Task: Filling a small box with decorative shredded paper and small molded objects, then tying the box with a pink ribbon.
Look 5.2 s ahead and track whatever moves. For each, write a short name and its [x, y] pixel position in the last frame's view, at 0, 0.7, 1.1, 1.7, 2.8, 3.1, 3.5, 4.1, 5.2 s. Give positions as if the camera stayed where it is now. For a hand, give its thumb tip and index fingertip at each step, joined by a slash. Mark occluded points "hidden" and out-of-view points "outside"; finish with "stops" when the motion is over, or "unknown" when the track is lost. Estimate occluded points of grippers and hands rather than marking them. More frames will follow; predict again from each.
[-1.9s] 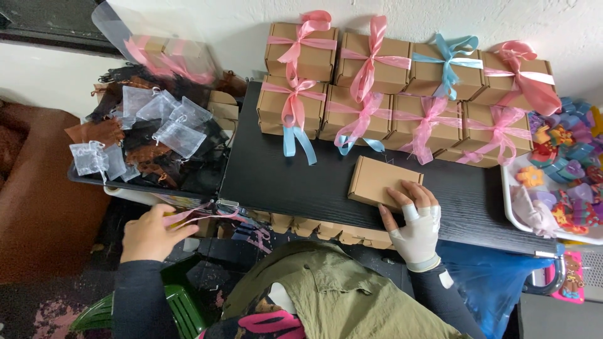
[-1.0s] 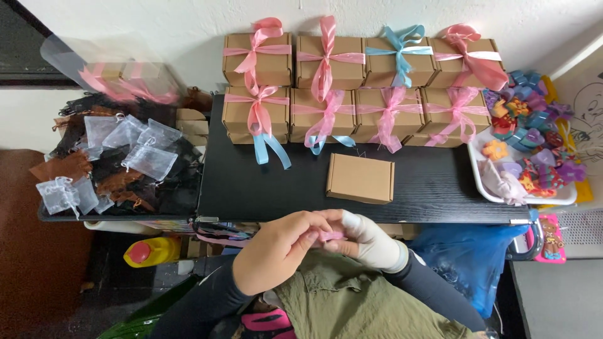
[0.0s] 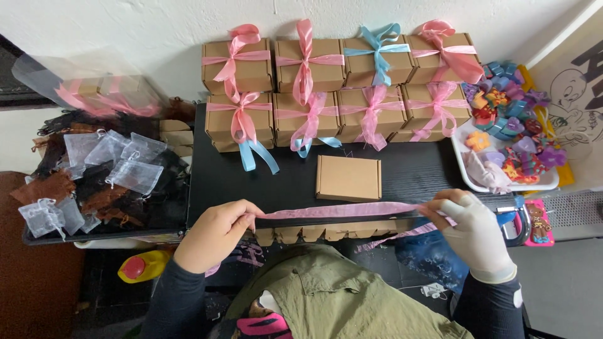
small brown cardboard box: [349, 178] [347, 178] [314, 184] [325, 208] [295, 207] [319, 202] [339, 200] [331, 202] [334, 208]
sheer pink ribbon: [339, 210] [306, 222] [303, 250] [296, 259] [352, 215] [365, 198] [318, 221] [304, 205] [369, 191]
left hand: [251, 215]/[258, 215] [294, 220]/[308, 208] [299, 209]/[311, 201] [308, 227]/[322, 208] [273, 219]/[296, 202] [309, 214]/[314, 201] [326, 227]/[308, 227] [309, 196]/[302, 213] [339, 245]/[352, 168]
right hand: [422, 213]/[430, 207] [349, 209]/[364, 165] [318, 217]/[342, 174] [378, 215]/[357, 178] [379, 206]/[381, 217] [390, 195]/[388, 187] [337, 216]/[343, 181] [347, 207]/[351, 186] [386, 176]/[370, 164]

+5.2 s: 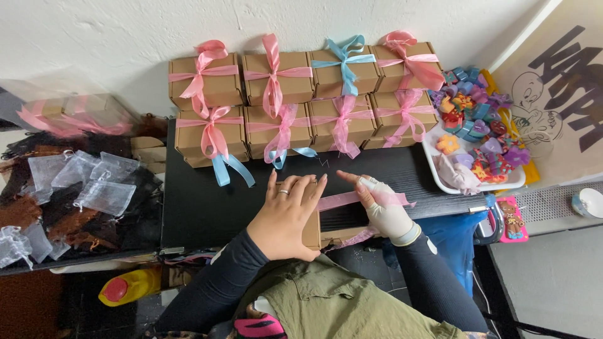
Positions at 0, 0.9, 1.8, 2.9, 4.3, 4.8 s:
small brown cardboard box: [309, 218] [308, 213] [305, 197] [326, 209] [336, 232] [354, 237]
sheer pink ribbon: [341, 200] [359, 214] [324, 220] [330, 226] [331, 229] [348, 234]
left hand: [316, 255]/[323, 178] [318, 251]/[331, 202] [333, 210]/[337, 189] [328, 204]/[320, 170] [303, 228]/[322, 201] [287, 247]/[296, 248]
right hand: [356, 184]/[342, 173] [398, 212]/[400, 204] [280, 282]/[297, 273] [335, 201]/[329, 176] [360, 236]/[359, 253] [383, 229]/[371, 237]

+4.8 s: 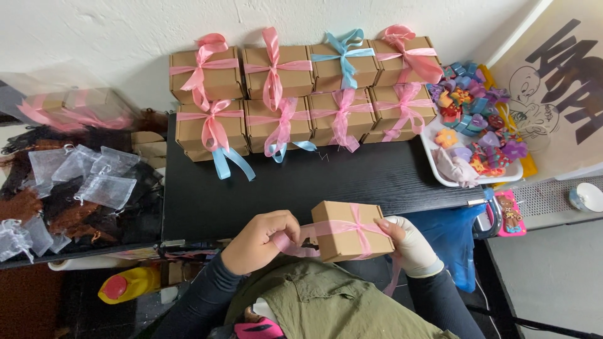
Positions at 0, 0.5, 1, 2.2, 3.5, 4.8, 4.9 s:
small brown cardboard box: [352, 231] [386, 180] [345, 201] [318, 207] [320, 208] [338, 220] [341, 220]
sheer pink ribbon: [347, 227] [368, 185] [354, 202] [315, 205] [315, 202] [328, 208] [331, 207]
left hand: [286, 239]/[294, 240] [327, 238]/[337, 245] [300, 221]/[314, 211] [307, 208]/[279, 174] [240, 166]/[235, 150] [327, 216]/[327, 181] [328, 217]/[331, 183]
right hand: [381, 222]/[370, 230] [375, 199]/[353, 198] [385, 203]/[363, 199] [346, 193]/[350, 205] [351, 184]/[338, 205] [338, 163]/[338, 179] [339, 159]/[342, 173]

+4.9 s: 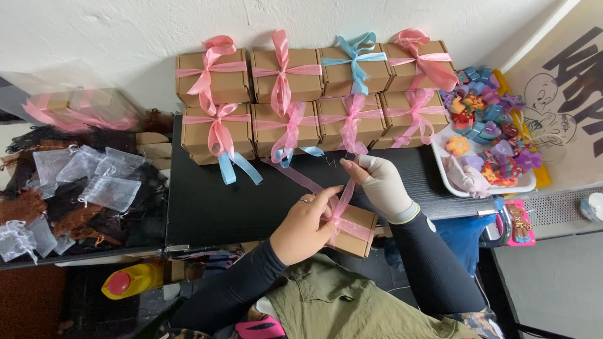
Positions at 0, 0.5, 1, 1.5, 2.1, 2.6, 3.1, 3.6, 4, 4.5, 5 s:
small brown cardboard box: [349, 228] [350, 216] [346, 211] [342, 208] [343, 221] [319, 220] stops
sheer pink ribbon: [338, 215] [335, 202] [330, 201] [326, 200] [337, 213] [319, 213] [314, 206] [317, 211] [313, 210] [316, 210] [321, 210]
left hand: [336, 225]/[339, 191] [330, 214]/[336, 187] [328, 209]/[328, 185] [324, 204]/[324, 182] [335, 208]/[332, 189] [314, 224]/[338, 181] [300, 215]/[283, 216] [280, 215]/[267, 219] [282, 248]/[278, 251] [307, 217]/[329, 207] [316, 216]/[328, 201]
right hand: [347, 166]/[350, 179] [344, 233]/[341, 218] [340, 229]/[346, 218] [328, 239]/[333, 211] [426, 266]/[413, 272] [346, 261]/[348, 250] [330, 209]/[336, 194] [349, 213]/[342, 203] [346, 218]/[319, 204] [348, 218]/[332, 208] [351, 216]/[331, 212]

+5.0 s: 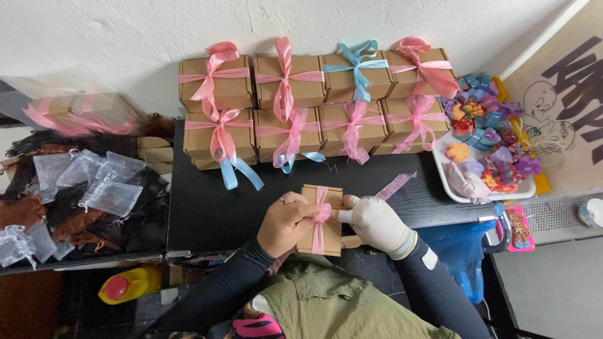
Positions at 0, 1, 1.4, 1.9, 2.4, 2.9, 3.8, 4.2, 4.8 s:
small brown cardboard box: [320, 221] [320, 221] [320, 221] [320, 221] [320, 221] [320, 221] [346, 235] [344, 230] [361, 224]
sheer pink ribbon: [321, 213] [331, 219] [320, 210] [324, 227] [334, 222] [329, 223] [335, 219] [335, 217] [348, 215]
left hand: [316, 219]/[328, 204] [319, 230]/[337, 218] [313, 214]/[318, 188] [318, 222]/[324, 218] [329, 226]/[335, 208] [311, 224]/[314, 200] [303, 226]/[293, 216] [303, 228]/[295, 217] [323, 235]/[312, 196]
right hand: [351, 219]/[330, 215] [340, 202]/[353, 216] [309, 244]/[323, 240] [339, 223]/[336, 216] [337, 225]/[344, 211] [349, 213]/[351, 220] [380, 205]/[374, 208] [384, 203]/[378, 209] [351, 250]/[362, 200]

